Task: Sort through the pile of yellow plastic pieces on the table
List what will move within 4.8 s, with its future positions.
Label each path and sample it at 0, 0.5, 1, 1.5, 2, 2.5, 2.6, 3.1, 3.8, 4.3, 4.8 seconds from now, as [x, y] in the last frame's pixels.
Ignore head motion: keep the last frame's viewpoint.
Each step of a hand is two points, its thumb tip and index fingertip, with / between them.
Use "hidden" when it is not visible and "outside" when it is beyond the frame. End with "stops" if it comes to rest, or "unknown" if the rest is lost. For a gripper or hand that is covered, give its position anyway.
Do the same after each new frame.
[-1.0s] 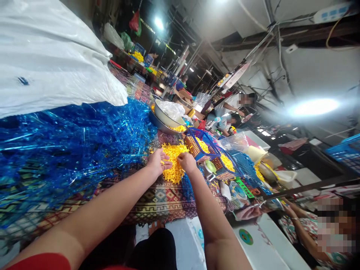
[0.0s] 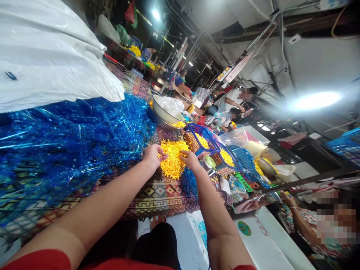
right hand: [182, 156]/[180, 152] [182, 152]/[181, 152] [178, 154]/[176, 152] [178, 153]/[176, 150] [180, 160]/[178, 160] [181, 165]/[180, 156] [181, 167]/[181, 157] [182, 156]/[181, 154] [182, 155]/[180, 153] [183, 155]/[182, 153] [174, 149]/[174, 147]

